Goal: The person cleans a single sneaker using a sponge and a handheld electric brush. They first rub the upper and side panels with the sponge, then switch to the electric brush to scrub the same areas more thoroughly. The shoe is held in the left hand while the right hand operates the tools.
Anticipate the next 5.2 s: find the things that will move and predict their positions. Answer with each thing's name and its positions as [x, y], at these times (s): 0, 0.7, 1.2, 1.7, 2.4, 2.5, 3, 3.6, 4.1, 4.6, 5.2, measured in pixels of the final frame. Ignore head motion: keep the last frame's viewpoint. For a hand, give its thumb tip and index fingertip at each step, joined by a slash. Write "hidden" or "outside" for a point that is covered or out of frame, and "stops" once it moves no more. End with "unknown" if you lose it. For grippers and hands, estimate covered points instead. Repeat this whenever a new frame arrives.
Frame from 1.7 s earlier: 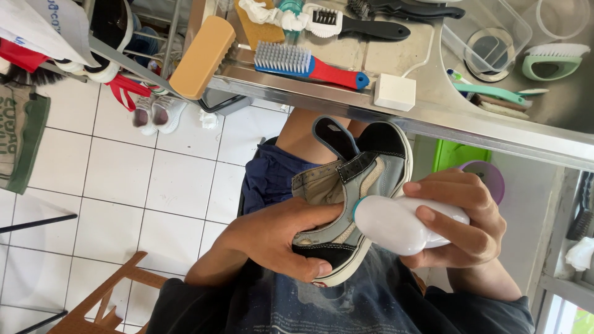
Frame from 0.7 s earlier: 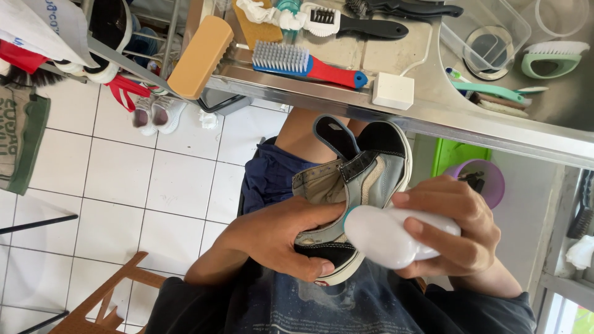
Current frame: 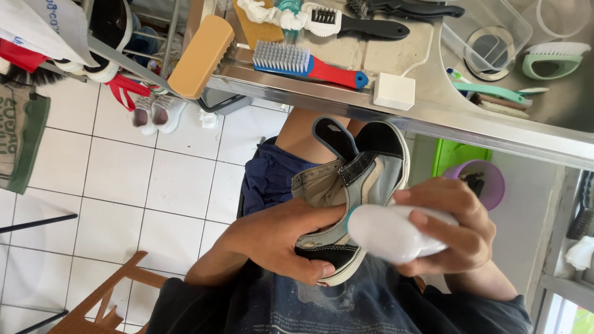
white and teal electric brush: [401, 232] [406, 229] [408, 223] [409, 196] [411, 206] [408, 215] [413, 208] [405, 222] [408, 211] [406, 215] [407, 210]
left hand: [333, 267]/[358, 233] [335, 267]/[359, 230] [336, 265]/[354, 232] [333, 263]/[341, 239] [332, 264]/[346, 236] [332, 264]/[344, 237] [332, 264]/[347, 236] [332, 264]/[355, 233] [332, 264]/[343, 238] stops
right hand: [392, 255]/[418, 216] [394, 252]/[422, 219] [397, 250]/[422, 216] [399, 223]/[431, 180] [399, 233]/[433, 194] [397, 237]/[429, 201] [404, 231]/[437, 196] [395, 249]/[427, 211] [400, 242]/[434, 198] stops

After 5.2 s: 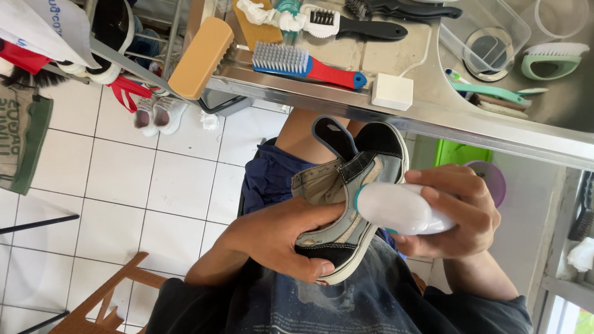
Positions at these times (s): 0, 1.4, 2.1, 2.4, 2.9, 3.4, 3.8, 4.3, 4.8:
white and teal electric brush: [406, 209] [408, 222] [402, 224] [401, 212] [405, 210] [406, 213] [399, 228] [409, 206] [404, 213]
left hand: [331, 266]/[345, 239] [334, 262]/[349, 233] [335, 261]/[366, 220] [334, 261]/[363, 219] [334, 262]/[352, 231] [336, 262]/[361, 225] [338, 262]/[367, 220] [335, 263]/[351, 232] [335, 261]/[361, 223]
right hand: [398, 241]/[429, 197] [397, 243]/[426, 210] [390, 249]/[418, 213] [391, 237]/[419, 199] [398, 237]/[427, 197] [396, 240]/[424, 203] [390, 253]/[415, 214] [397, 230]/[427, 193] [394, 238]/[422, 201]

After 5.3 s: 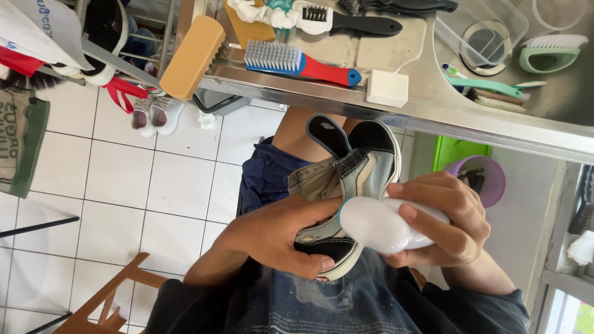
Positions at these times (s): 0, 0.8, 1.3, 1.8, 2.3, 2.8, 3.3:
white and teal electric brush: [393, 225] [404, 204] [399, 214] [393, 227] [391, 230] [405, 201] [400, 231]
left hand: [332, 260]/[361, 219] [329, 263]/[344, 234] [329, 262]/[346, 232] [328, 262]/[349, 230] [328, 262]/[350, 227] [324, 264]/[335, 240] [326, 261]/[340, 237]
right hand: [382, 248]/[409, 209] [394, 231]/[427, 191] [392, 241]/[422, 200] [388, 254]/[416, 212] [385, 255]/[411, 212] [396, 230]/[431, 186] [396, 255]/[425, 212]

